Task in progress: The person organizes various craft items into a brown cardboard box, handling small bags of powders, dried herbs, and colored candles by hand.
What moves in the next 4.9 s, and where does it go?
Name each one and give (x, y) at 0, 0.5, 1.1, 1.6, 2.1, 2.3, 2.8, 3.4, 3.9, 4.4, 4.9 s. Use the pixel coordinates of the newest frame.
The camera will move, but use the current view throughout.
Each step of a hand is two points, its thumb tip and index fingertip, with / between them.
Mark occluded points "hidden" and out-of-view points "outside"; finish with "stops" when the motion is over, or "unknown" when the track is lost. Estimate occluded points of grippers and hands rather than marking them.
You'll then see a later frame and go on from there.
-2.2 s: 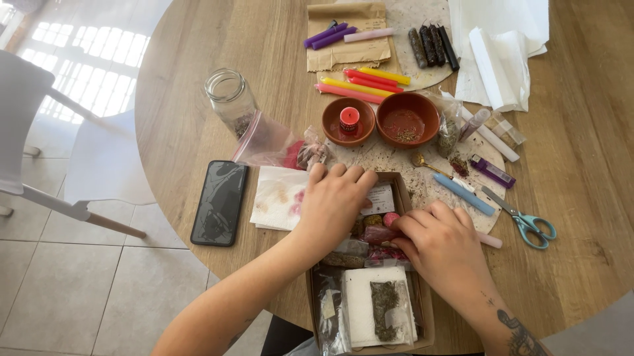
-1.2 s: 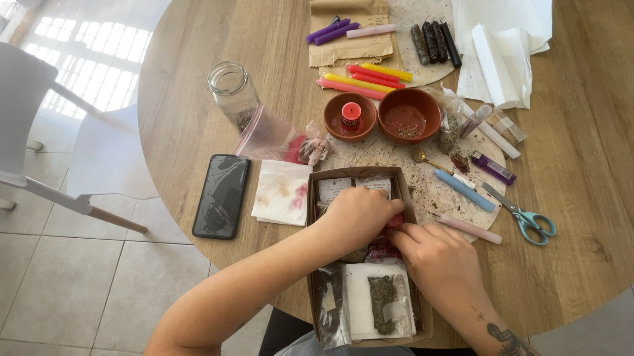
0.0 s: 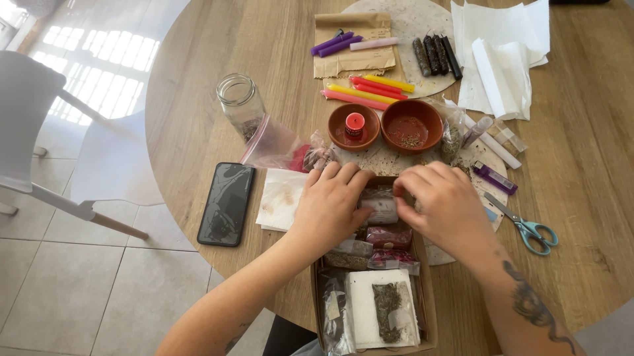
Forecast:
bag of dark pink petals: (392, 259) (392, 259) (392, 259) (392, 259) (392, 259) (392, 259) (392, 259) (392, 259) (392, 259) (392, 259) (392, 241)
left hand: (367, 213)/(367, 182) (372, 201)/(374, 200) (369, 210)/(363, 194) (330, 181)/(329, 174) (362, 211)/(361, 200) (365, 203)/(363, 203) (344, 185)/(344, 174) (335, 210)/(338, 212) (374, 233)/(367, 226) (375, 233)/(372, 226) (380, 249)/(382, 235)
right hand: (394, 199)/(399, 189) (407, 207)/(400, 197) (388, 227)/(391, 205) (388, 218)/(387, 212) (386, 212)/(387, 201) (387, 209)/(381, 187) (388, 190)/(387, 190) (384, 212)/(380, 210) (399, 247)/(398, 229) (402, 231)/(400, 223) (406, 247)/(400, 233)

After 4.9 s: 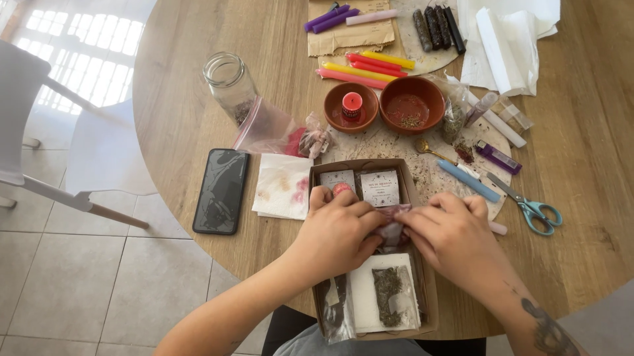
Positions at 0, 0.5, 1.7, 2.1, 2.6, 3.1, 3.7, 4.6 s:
labeled bag of dark green herbs: (388, 296) (388, 296) (380, 302) (392, 260) (376, 212) (380, 204) (382, 203) (391, 200)
left hand: (380, 235)/(382, 221) (385, 210)/(393, 210) (348, 313)/(346, 300) (356, 230)/(349, 226) (365, 186)/(368, 181) (360, 184)/(369, 182) (369, 191)/(366, 195) (373, 209)/(376, 207)
right hand: (407, 233)/(400, 218) (426, 224)/(404, 210) (419, 281)/(396, 274) (419, 257)/(404, 245) (389, 209)/(388, 202) (390, 207)/(391, 208) (400, 203)/(400, 202) (402, 242)/(396, 229)

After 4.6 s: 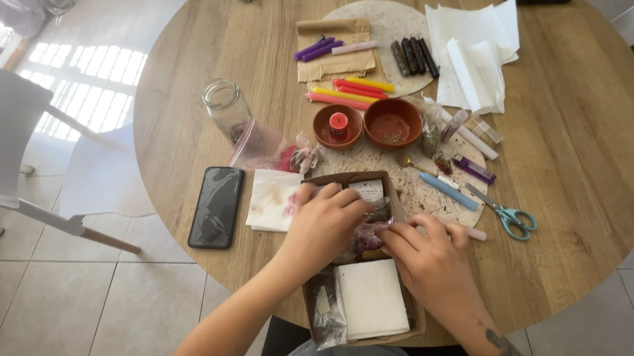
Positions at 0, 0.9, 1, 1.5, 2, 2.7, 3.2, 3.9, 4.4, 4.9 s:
clear bag of light green herbs: (431, 134) (431, 134) (431, 134) (433, 127) (426, 176) (384, 274) (401, 270) (391, 284) (393, 275) (394, 276)
left hand: (360, 217)/(362, 215) (267, 247)/(280, 262) (269, 246)/(281, 263) (272, 244)/(283, 263) (285, 246)/(292, 258) (383, 265)/(385, 261) (406, 279)/(384, 261) (394, 271)/(392, 263) (379, 271)/(389, 273) (383, 269)/(400, 265)
right hand: (387, 247)/(382, 234) (438, 258)/(432, 250) (437, 259)/(432, 250) (430, 145)/(441, 125) (448, 192)/(450, 188) (379, 294)/(397, 232) (387, 280)/(405, 245) (409, 279)/(407, 247) (426, 266)/(414, 267) (408, 261)/(412, 245)

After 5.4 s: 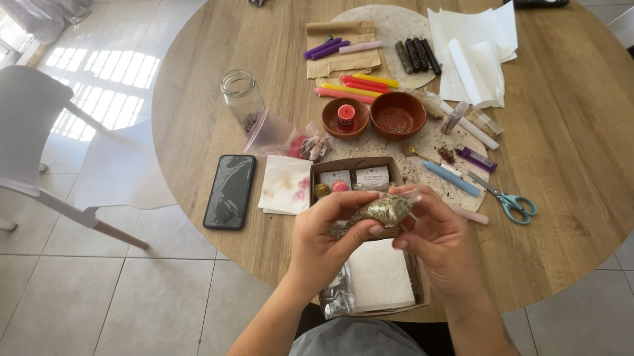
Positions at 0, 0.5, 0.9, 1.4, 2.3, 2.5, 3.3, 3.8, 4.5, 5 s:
yellow-brown herb ball: (322, 190) (322, 190) (322, 190) (322, 190) (322, 190) (322, 190) (322, 190) (322, 190) (322, 190) (318, 203)
clear bag of light green herbs: (381, 211) (419, 210) (439, 213) (454, 212) (410, 217) (422, 213) (358, 165) (326, 175) (325, 181) (327, 174)
folded white paper napkin: (380, 275) (380, 275) (379, 275) (382, 257) (385, 305) (393, 296) (390, 273) stops
left hand: (380, 226)/(373, 199) (357, 253)/(355, 241) (338, 293)/(343, 285) (356, 259)/(364, 236) (375, 274)/(373, 264) (380, 263)/(379, 254) (376, 248)/(386, 221) (363, 238)/(370, 218) (358, 241)/(366, 220) (356, 250)/(365, 230)
right hand: (395, 240)/(398, 198) (418, 225)/(435, 200) (442, 226)/(461, 207) (455, 223)/(476, 205) (410, 227)/(421, 211) (420, 224)/(435, 208) (364, 174)/(359, 157) (336, 167)/(329, 166) (335, 171)/(330, 167) (334, 207)/(316, 194)

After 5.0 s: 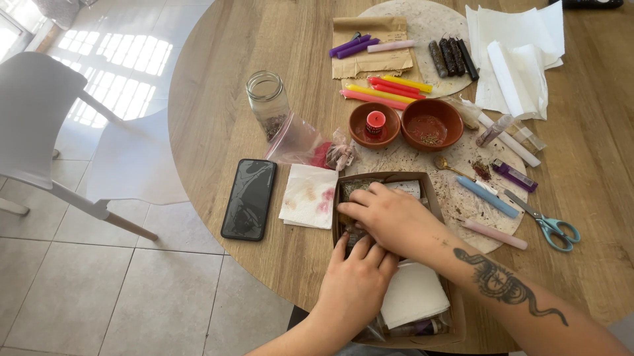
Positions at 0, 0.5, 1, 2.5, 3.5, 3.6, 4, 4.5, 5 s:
pink ball: (380, 201) (391, 193) (403, 185) (465, 185) (453, 192) (440, 194) (372, 191) (378, 188) (378, 188)
yellow-brown herb ball: (345, 218) (347, 215) (379, 183) (463, 167) (451, 175) (433, 180) (350, 193) stops
clear bag of light green herbs: (355, 189) (355, 189) (355, 189) hidden (375, 211) (376, 215) (368, 216) stops
folded white paper napkin: (412, 294) (412, 294) (405, 279) (379, 275) (379, 275) (379, 275) (379, 275) (382, 276) (415, 263)
left hand: (385, 272)/(395, 251) (384, 273)/(397, 248) (378, 267)/(391, 239) (404, 179)/(400, 180) (369, 224)/(368, 200) (373, 223)/(368, 204) (348, 205)/(351, 201) (386, 250)/(381, 228) (406, 256)/(405, 242)
right hand: (361, 223)/(342, 208) (362, 218)/(361, 214) (389, 199)/(382, 177) (469, 178)/(481, 162) (460, 187)/(466, 170) (443, 192)/(447, 174) (369, 196)/(365, 176) (430, 236)/(430, 223) (446, 262)/(439, 247)

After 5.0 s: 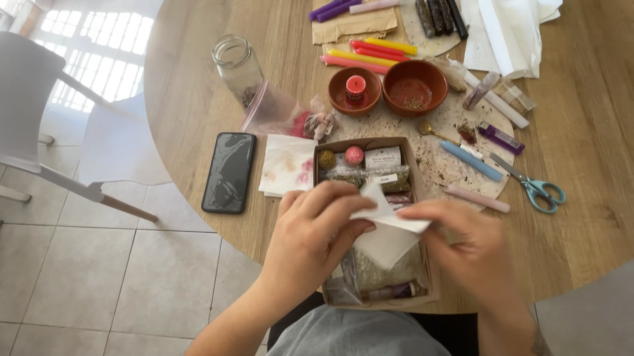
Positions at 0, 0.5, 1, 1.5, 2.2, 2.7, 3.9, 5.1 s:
folded white paper napkin: (388, 229) (407, 227) (507, 201) (386, 264) (398, 264) (392, 262) stops
bag of dark pink petals: (398, 201) (399, 208) (400, 215) (394, 210) stops
crumpled bag of pale pink pieces: (319, 123) (319, 123) (319, 123) (319, 123) (319, 123) (321, 119) (398, 158) (382, 162)
left hand: (367, 219)/(367, 205) (384, 248)/(388, 220) (371, 225)/(411, 210) (357, 222)/(367, 208) (383, 274)/(380, 237) (318, 107)/(316, 107) (376, 164)/(387, 157) (276, 220)/(283, 217)
right hand: (413, 225)/(406, 210) (434, 233)/(429, 214) (541, 208)/(578, 198) (393, 244)/(385, 224) (420, 262)/(420, 237) (495, 204)/(484, 213) (490, 206)/(481, 215) (553, 116)/(553, 112)

